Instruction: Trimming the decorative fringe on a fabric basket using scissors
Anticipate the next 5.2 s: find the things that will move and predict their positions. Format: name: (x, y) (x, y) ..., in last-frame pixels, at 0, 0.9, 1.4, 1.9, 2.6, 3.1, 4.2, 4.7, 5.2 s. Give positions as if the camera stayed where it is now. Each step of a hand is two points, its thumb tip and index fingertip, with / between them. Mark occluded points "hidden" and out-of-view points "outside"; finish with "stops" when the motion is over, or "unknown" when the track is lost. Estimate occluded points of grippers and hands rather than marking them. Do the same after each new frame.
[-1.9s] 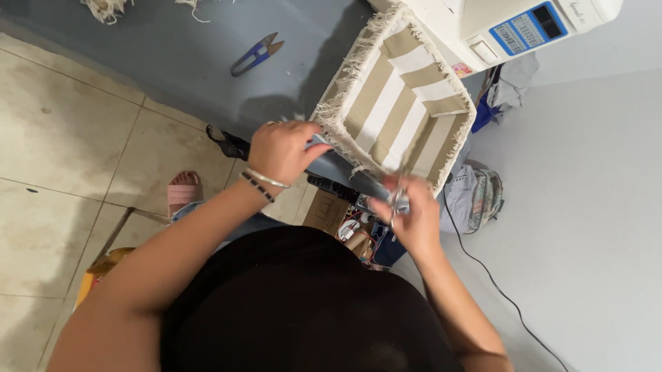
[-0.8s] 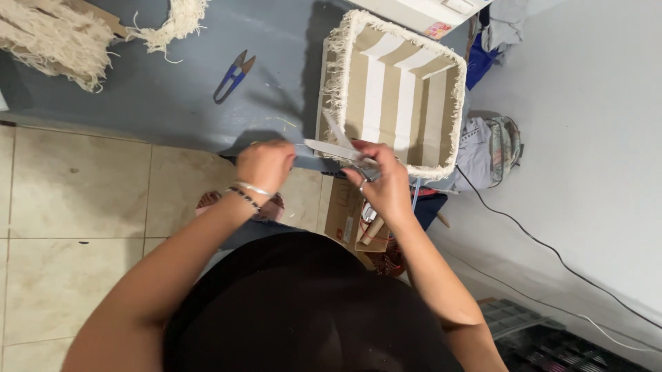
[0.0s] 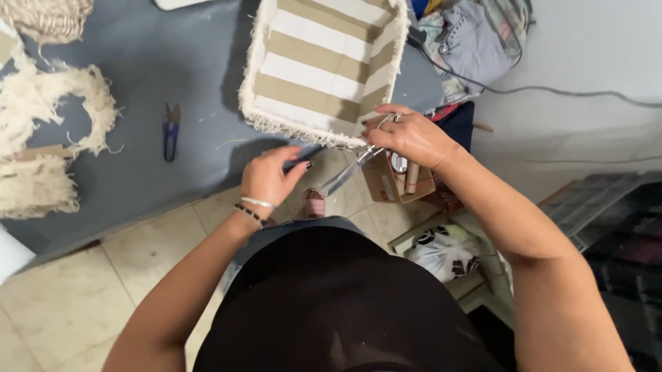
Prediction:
striped fabric basket with fringe: (323, 64) (325, 73) (325, 73) (325, 73) (325, 73) (325, 73) (294, 68) (286, 99) (270, 69)
large silver scissors: (357, 163) (399, 196) (409, 165) (402, 156) (396, 197) (406, 192) (288, 123) (328, 186) (385, 85)
left hand: (307, 166)/(301, 151) (357, 159)/(351, 156) (348, 144)/(351, 136) (326, 145)/(326, 133) (330, 171)/(327, 165) (346, 161)/(342, 156) (242, 144)/(239, 111) (231, 161)/(228, 141) (276, 125)/(280, 128)
right hand: (369, 145)/(373, 140) (401, 225)/(409, 207) (391, 191)/(399, 173) (385, 183)/(394, 168) (404, 226)/(407, 208) (416, 222)/(416, 204) (300, 147)/(296, 120) (339, 182)/(329, 177) (398, 71)/(393, 71)

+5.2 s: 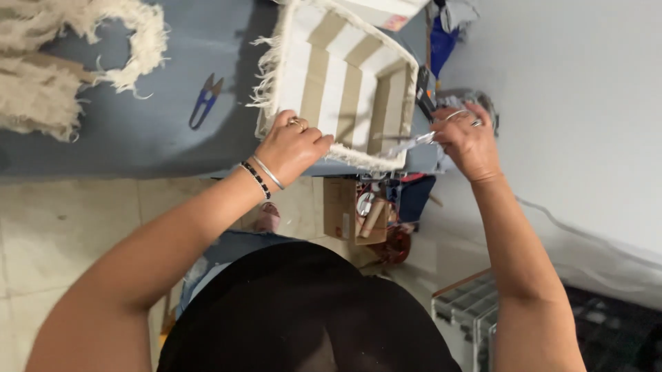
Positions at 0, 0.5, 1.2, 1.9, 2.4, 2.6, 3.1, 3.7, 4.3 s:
striped fabric basket with fringe: (339, 88) (372, 97) (381, 95) (398, 103) (398, 102) (389, 103) (389, 93) (348, 108) (352, 111)
large silver scissors: (419, 139) (416, 192) (371, 163) (411, 47) (409, 35) (400, 59) (425, 179) (332, 185) (351, 175)
left hand: (321, 136)/(324, 140) (296, 159)/(290, 145) (282, 208)/(272, 207) (334, 164)/(338, 159) (241, 124)/(244, 120) (281, 149)/(259, 133) (301, 145)/(290, 110) (277, 134)/(279, 134) (232, 80)/(224, 65)
right hand: (432, 133)/(431, 132) (393, 203)/(400, 201) (369, 174)/(385, 165) (419, 93)/(423, 70) (415, 89)/(416, 64) (417, 99)/(415, 70) (430, 181)/(425, 156) (351, 183)/(348, 177) (362, 184)/(360, 168)

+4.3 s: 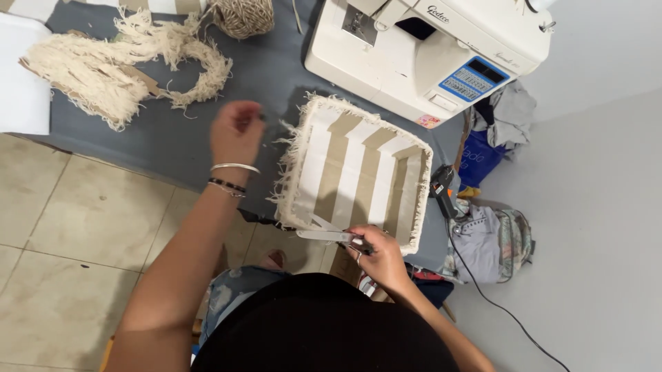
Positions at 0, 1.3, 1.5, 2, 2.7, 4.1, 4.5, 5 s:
striped fabric basket with fringe: (355, 176) (367, 184) (372, 170) (363, 177) stops
large silver scissors: (337, 236) (391, 242) (408, 210) (389, 310) (378, 301) (354, 277) (339, 258) (342, 270)
left hand: (260, 120)/(258, 106) (260, 174)/(269, 163) (271, 223)/(276, 202) (340, 261)/(324, 260) (333, 261)/(329, 253) (326, 249)/(327, 241) (327, 249)/(328, 242) (296, 255)/(291, 258)
right hand: (345, 248)/(348, 232) (423, 243)/(402, 230) (432, 211)/(425, 207) (383, 346)/(387, 325) (383, 340)/(396, 321) (357, 312)/(369, 297) (338, 291)/(355, 279) (343, 304)/(356, 288)

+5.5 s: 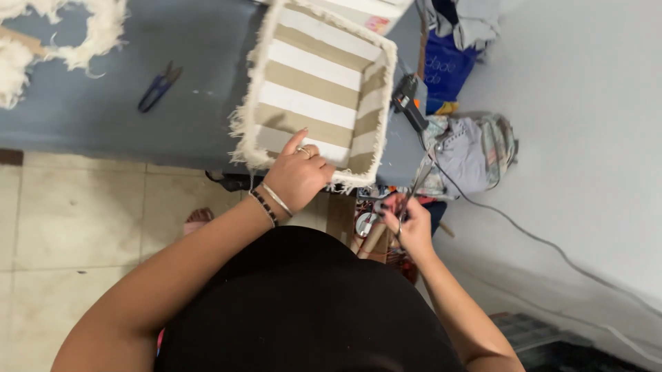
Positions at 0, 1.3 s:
striped fabric basket with fringe: (316, 95) (279, 90)
large silver scissors: (412, 191) (411, 134)
left hand: (330, 178)/(326, 169) (258, 187)/(251, 160)
right hand: (381, 213)/(388, 203) (406, 170)/(414, 145)

